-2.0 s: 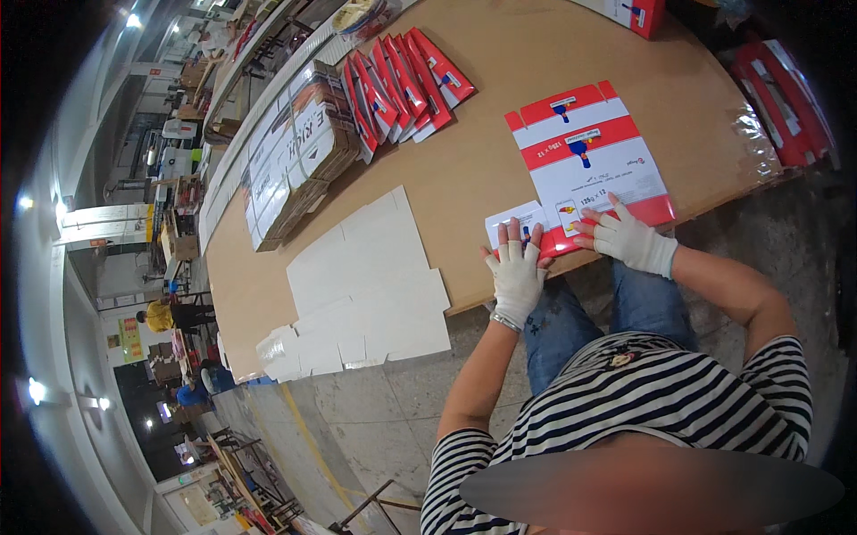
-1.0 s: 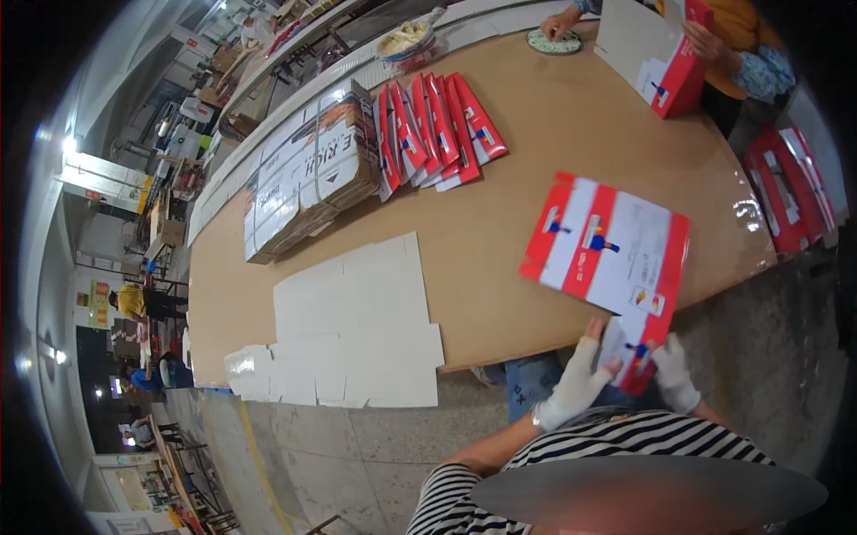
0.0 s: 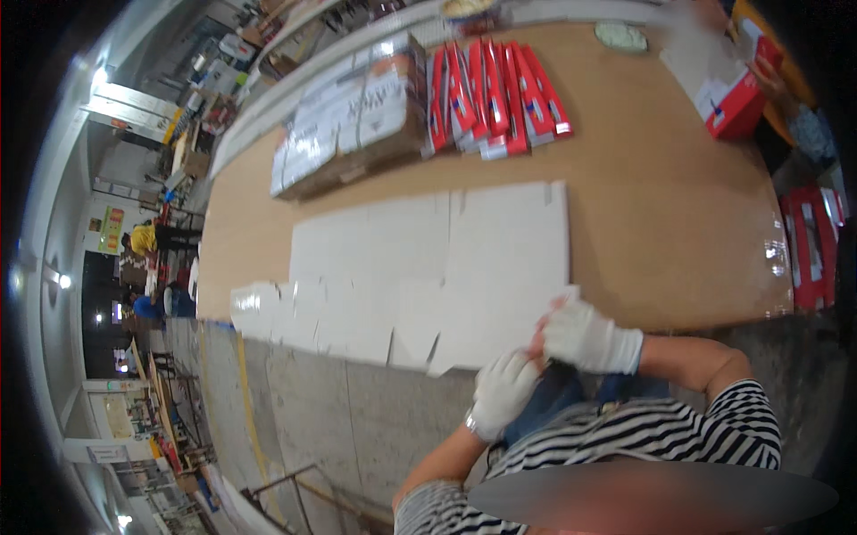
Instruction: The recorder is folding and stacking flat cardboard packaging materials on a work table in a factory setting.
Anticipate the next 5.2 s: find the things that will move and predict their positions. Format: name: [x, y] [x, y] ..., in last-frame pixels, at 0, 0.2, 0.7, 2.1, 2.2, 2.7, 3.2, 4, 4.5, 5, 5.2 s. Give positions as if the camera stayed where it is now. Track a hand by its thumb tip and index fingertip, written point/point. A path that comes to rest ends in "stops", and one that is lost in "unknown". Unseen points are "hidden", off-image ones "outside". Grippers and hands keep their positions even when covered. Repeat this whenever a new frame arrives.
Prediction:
red and white printed carton blank: [498, 274] [581, 274] [648, 287] [608, 254] [616, 251] [650, 231] [631, 248] [640, 249] [635, 245] [637, 248] [649, 262]
left hand: [534, 375]/[535, 355] [537, 373]/[537, 319] [571, 314]/[570, 293] [567, 372]/[574, 325] [534, 356]/[542, 327] [535, 306]/[537, 290] [497, 340]/[497, 290] [552, 308]/[561, 275] [567, 313]/[567, 275] [579, 274]/[564, 234] [600, 295]/[578, 260]
right hand: [559, 350]/[549, 335] [650, 332]/[637, 326] [699, 350]/[706, 329] [661, 305]/[655, 277] [662, 303]/[656, 276] [680, 308]/[677, 274] [612, 337]/[603, 308] [618, 318]/[600, 299] [611, 320]/[597, 302] [618, 325]/[603, 308] [635, 366]/[637, 349]

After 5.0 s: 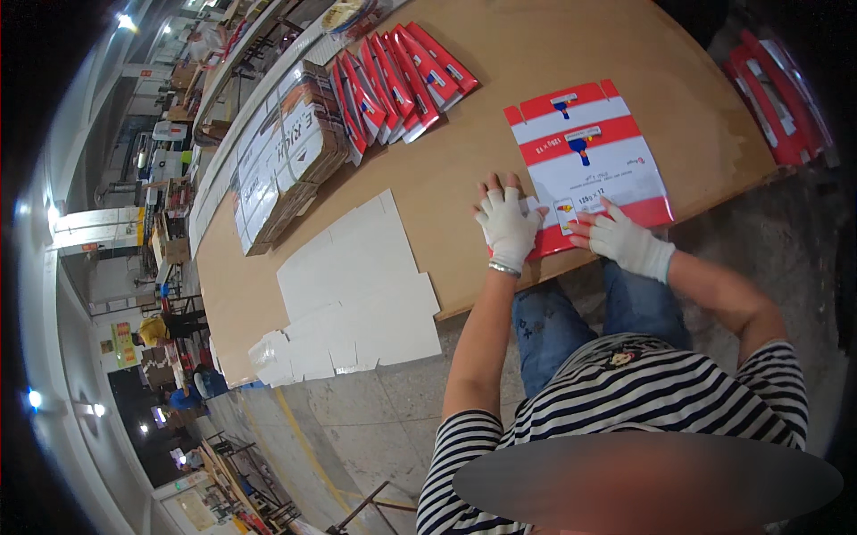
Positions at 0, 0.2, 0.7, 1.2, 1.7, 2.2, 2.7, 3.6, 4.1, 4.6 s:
red and white printed carton blank: [589, 167] [605, 176] [534, 51] [457, 51] stops
red and white printed carton blank: [364, 281] [364, 281] [364, 281] [401, 257] [587, 195] [605, 183] [626, 169] [574, 175] stops
left hand: [542, 215]/[512, 183] [568, 228]/[534, 203] [466, 340]/[419, 320] [457, 336]/[454, 326] [508, 291]/[501, 270] [577, 266]/[573, 251] [622, 253]/[609, 208] [526, 300]/[522, 269] [508, 286]/[512, 274] [534, 254]/[502, 223]
right hand: [599, 250]/[577, 239] [630, 285]/[626, 267] [600, 52]/[589, 44] [486, 217]/[466, 197] [673, 237]/[666, 235] [678, 226]/[683, 189] [646, 256]/[654, 235] [642, 217]/[627, 193] [652, 214]/[634, 192] [607, 255]/[582, 230]

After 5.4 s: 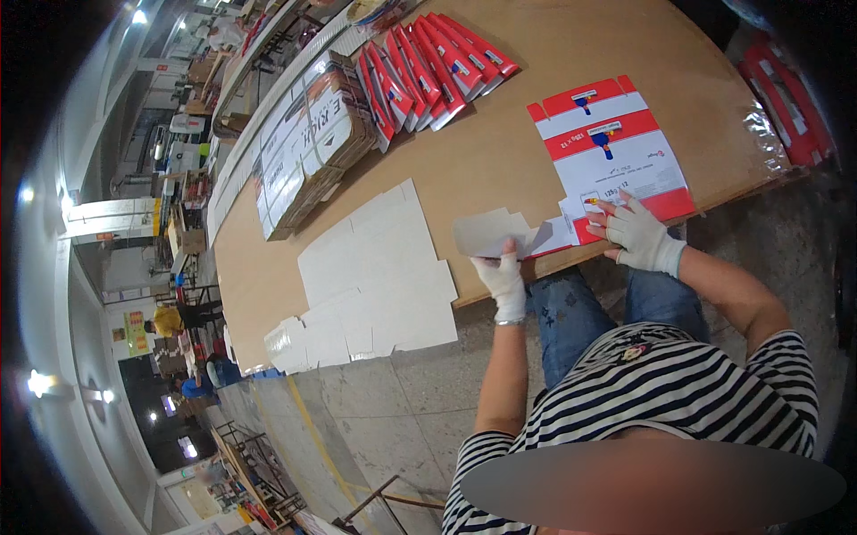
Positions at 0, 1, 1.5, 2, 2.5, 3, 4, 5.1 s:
red and white printed carton blank: [612, 163] [618, 155] [615, 149] [604, 132] [489, 31] [467, 47] [467, 47] hidden
red and white printed carton blank: [382, 270] [382, 270] [382, 270] [382, 270] [382, 270] [530, 212] [624, 170] [616, 160]
left hand: [505, 242]/[467, 238] [569, 251]/[555, 214] [565, 207]/[537, 174] [564, 278]/[533, 242] [452, 338]/[434, 320] [565, 317]/[536, 265] [610, 232]/[602, 205] [553, 292]/[553, 257]
right hand: [610, 255]/[589, 229] [614, 240]/[595, 227] [621, 241]/[603, 230] [708, 170]/[703, 153] [509, 43]/[502, 33] [596, 252]/[592, 248] [696, 211]/[718, 176] [681, 217]/[668, 193]

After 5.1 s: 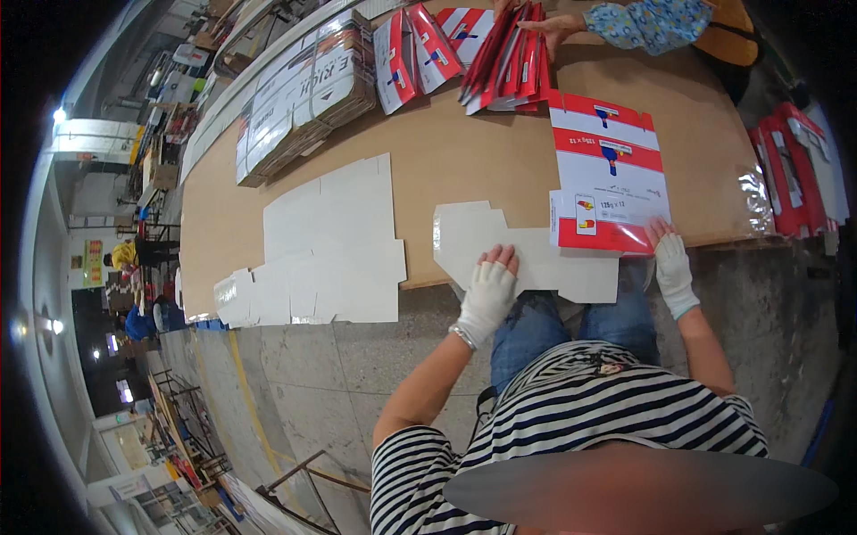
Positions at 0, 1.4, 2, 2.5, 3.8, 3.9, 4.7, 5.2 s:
red and white printed carton blank: [607, 181] [613, 180] [620, 178] [614, 178] [566, 72] [560, 59] [457, 47] [457, 47]
red and white printed carton blank: [341, 238] [341, 238] [341, 238] [341, 238] [341, 238] [341, 238] [514, 205] [616, 206]
left hand: [515, 290]/[524, 255] [488, 228]/[456, 214] [541, 257]/[541, 215] [547, 254]/[543, 217] [431, 295]/[395, 263] [426, 302]/[390, 272] [529, 317]/[516, 259] [537, 251]/[529, 237]

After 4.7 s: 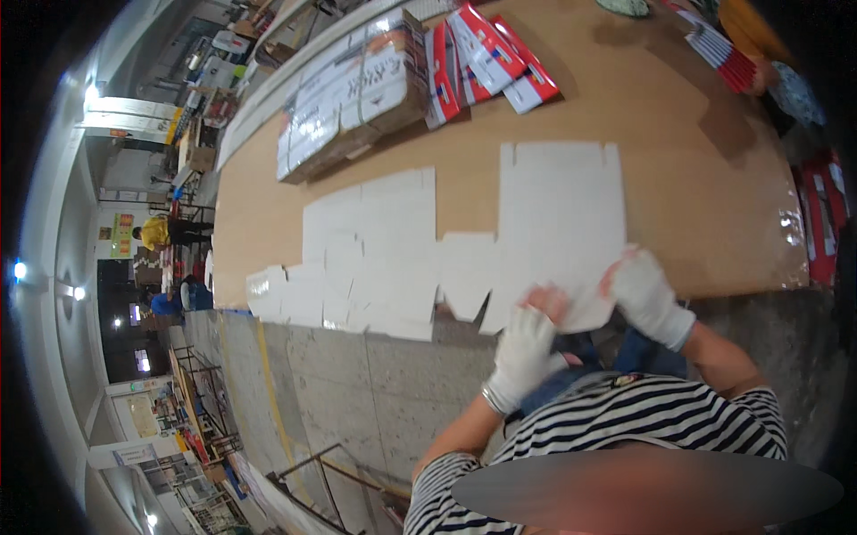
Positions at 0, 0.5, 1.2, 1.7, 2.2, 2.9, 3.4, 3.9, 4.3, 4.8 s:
red and white printed carton blank: [558, 238] [657, 251] [675, 237] [715, 238] [624, 215] [633, 213] stops
left hand: [563, 353]/[558, 298] [576, 286]/[570, 271] [634, 304]/[640, 260] [640, 334]/[645, 277] [528, 315]/[535, 295] [557, 315]/[548, 259] [503, 270]/[451, 254] [543, 276]/[547, 239] [566, 278]/[564, 241] [569, 281]/[562, 242]
right hand: [614, 301]/[612, 298] [721, 308]/[718, 297] [669, 318]/[680, 300] [680, 293]/[687, 273] [677, 268]/[669, 242] [611, 302]/[600, 270] [609, 300]/[601, 269] [615, 276]/[598, 259] [612, 280]/[596, 264] [613, 285]/[597, 270]

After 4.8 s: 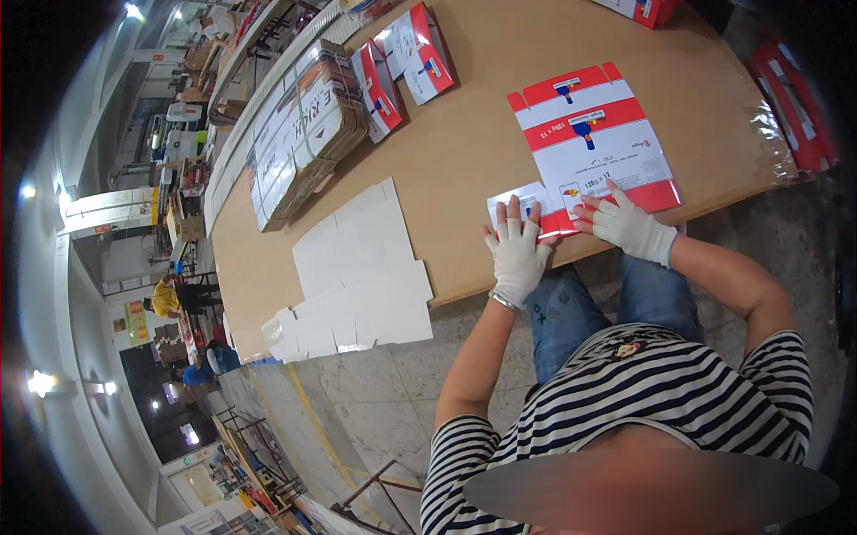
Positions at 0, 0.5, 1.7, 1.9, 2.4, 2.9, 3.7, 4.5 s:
red and white printed carton blank: [591, 150] [603, 158] [442, 63] stops
red and white printed carton blank: [364, 265] [364, 265] [441, 237] [518, 211] [622, 195] [617, 164] [582, 148] [610, 125]
left hand: [554, 241]/[535, 205] [569, 205]/[546, 184] [502, 311]/[493, 298] [539, 313]/[509, 265] [547, 250]/[539, 237] [599, 232]/[590, 205] [634, 277]/[621, 219] [525, 241]/[520, 229]
right hand: [599, 233]/[579, 222] [643, 268]/[639, 250] [517, 271]/[495, 263] [591, 249]/[586, 249] [700, 235]/[692, 217] [684, 210]/[705, 179] [652, 214]/[643, 186] [676, 199]/[659, 164]

